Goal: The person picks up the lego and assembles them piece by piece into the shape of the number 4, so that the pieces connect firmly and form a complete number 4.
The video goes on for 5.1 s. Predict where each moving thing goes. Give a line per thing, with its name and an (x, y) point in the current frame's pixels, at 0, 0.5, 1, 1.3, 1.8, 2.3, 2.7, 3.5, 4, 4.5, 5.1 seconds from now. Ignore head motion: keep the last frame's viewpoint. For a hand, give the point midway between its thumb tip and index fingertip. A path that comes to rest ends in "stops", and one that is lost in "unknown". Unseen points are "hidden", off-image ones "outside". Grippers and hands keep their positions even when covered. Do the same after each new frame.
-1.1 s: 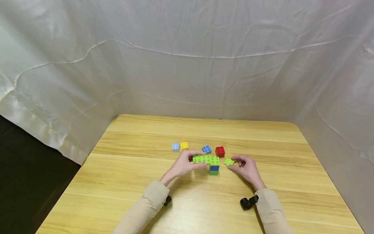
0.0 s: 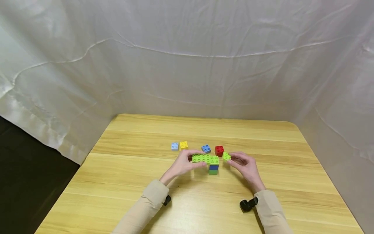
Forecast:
small lime green lego piece: (227, 157) (223, 155) (219, 158) (217, 159) stops
right hand: (230, 158) (226, 157) (222, 158) (221, 159) (218, 158) stops

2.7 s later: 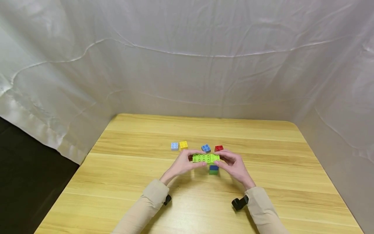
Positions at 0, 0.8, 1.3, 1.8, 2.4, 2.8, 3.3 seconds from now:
right hand: (215, 158) (216, 159) (215, 159) (215, 159) (215, 159) (215, 159) (222, 154)

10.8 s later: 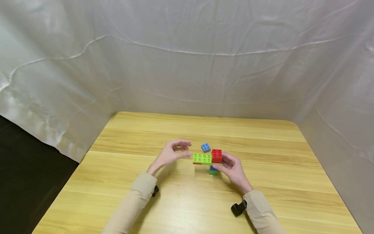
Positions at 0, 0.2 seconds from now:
left hand: (192, 148) (186, 142)

